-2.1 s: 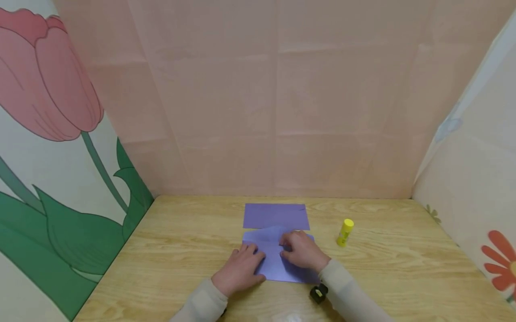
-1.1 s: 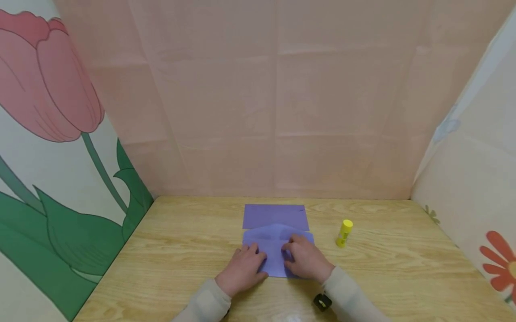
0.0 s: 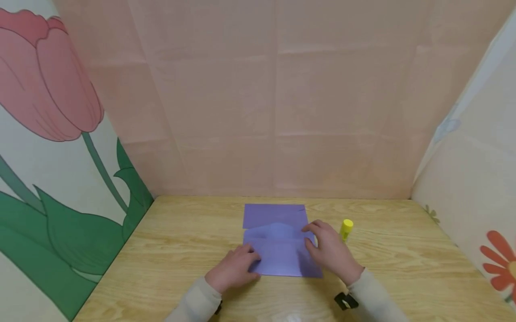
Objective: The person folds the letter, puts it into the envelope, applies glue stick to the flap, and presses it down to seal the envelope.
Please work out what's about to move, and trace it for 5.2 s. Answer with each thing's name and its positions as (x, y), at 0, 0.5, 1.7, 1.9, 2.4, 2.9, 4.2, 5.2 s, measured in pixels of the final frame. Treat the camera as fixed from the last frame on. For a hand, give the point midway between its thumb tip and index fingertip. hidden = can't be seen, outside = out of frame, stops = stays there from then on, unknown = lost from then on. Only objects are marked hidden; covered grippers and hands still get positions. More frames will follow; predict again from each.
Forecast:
yellow glue stick: (344, 233) (344, 233) (344, 234) (341, 235) (325, 235) (297, 248) (277, 256) (296, 246)
yellow glue stick cap: (347, 224) (347, 224) (347, 225) (345, 226) (325, 223) (292, 234) (265, 244) (226, 245)
left hand: (270, 270) (269, 269) (268, 269) (268, 267) (277, 256) (288, 244) (281, 246) (237, 248)
right hand: (314, 236) (352, 219) (353, 235) (350, 235) (332, 236) (303, 248) (286, 263) (302, 248)

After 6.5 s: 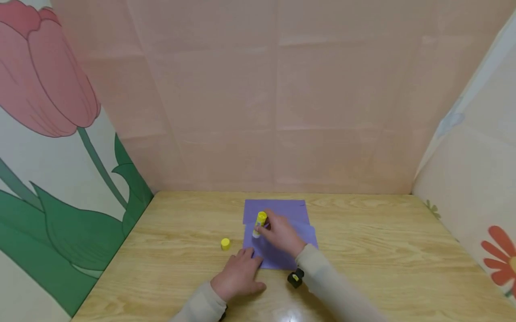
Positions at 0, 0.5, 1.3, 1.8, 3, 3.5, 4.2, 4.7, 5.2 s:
yellow glue stick: (260, 224) (245, 226) (265, 230) (282, 232) (297, 233) (299, 233) (310, 233) (308, 232) (316, 230)
right hand: (267, 225) (252, 227) (272, 233) (290, 235) (305, 237) (306, 234) (317, 234) (315, 232) (322, 231)

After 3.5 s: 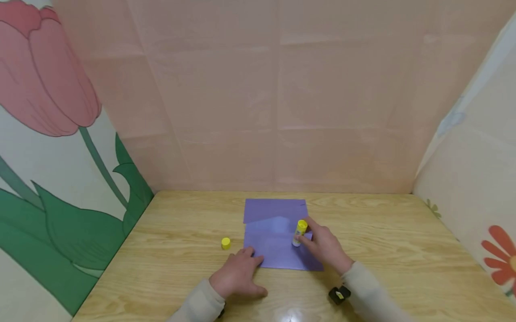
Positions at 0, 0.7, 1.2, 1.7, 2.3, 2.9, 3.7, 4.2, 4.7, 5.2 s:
yellow glue stick: (300, 233) (311, 232) (309, 232) (317, 230) (291, 232) (268, 229) (247, 227) (267, 231) (292, 232) (312, 231)
right hand: (307, 233) (318, 234) (316, 232) (323, 231) (299, 235) (275, 232) (254, 228) (274, 234) (299, 234) (319, 230)

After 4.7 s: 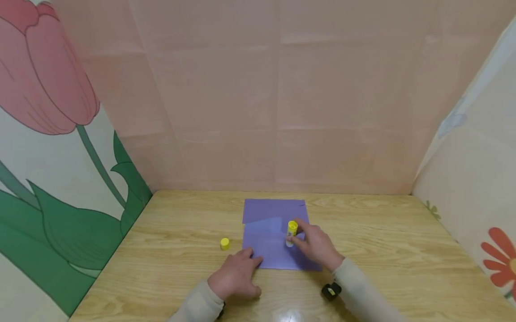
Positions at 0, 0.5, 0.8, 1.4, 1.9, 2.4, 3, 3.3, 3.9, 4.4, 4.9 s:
yellow glue stick: (291, 233) (312, 232) (319, 231) (292, 233) (257, 231) (247, 231) (269, 232) (282, 226) (298, 232) (286, 242) (278, 247)
yellow glue stick cap: (225, 243) (225, 243) (225, 243) (225, 243) (225, 243) (225, 243) (225, 243) (225, 243) (225, 243) (251, 239) (260, 241)
left hand: (271, 276) (271, 277) (271, 277) (272, 277) (271, 277) (271, 277) (269, 266) (254, 250) (236, 245) (258, 240) (269, 242)
right hand: (299, 235) (318, 231) (324, 230) (299, 235) (263, 231) (253, 232) (274, 233) (290, 228) (310, 239) (294, 244) (285, 249)

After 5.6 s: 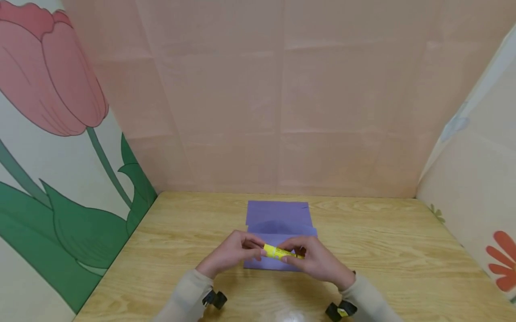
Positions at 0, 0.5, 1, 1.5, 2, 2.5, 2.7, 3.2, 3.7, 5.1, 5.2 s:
purple envelope with pointed flap: (277, 258) (277, 258) (277, 258) (284, 247) stops
yellow glue stick: (284, 254) (284, 254) (310, 240) (338, 231) stops
yellow glue stick cap: (270, 250) (271, 249) (302, 227) (341, 222) stops
left hand: (276, 250) (278, 249) (271, 242) (270, 243) (270, 251) (269, 255) (271, 257) (285, 261) (280, 260) (265, 257) (266, 257)
right hand: (288, 256) (289, 256) (316, 237) (348, 229) (352, 252) (313, 247) (308, 250) (293, 254) (314, 253) (324, 256) (325, 257)

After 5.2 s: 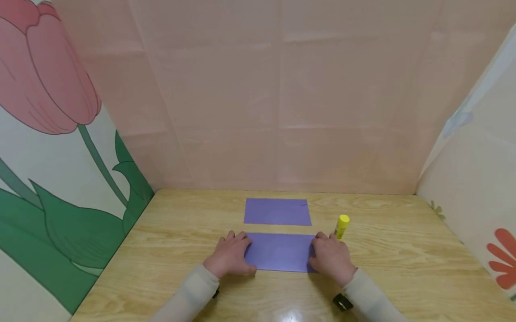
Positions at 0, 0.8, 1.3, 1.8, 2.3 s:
left hand: (264, 256) (272, 256) (276, 256) (270, 256) unknown
right hand: (323, 255) (308, 252) (304, 252) (315, 250) unknown

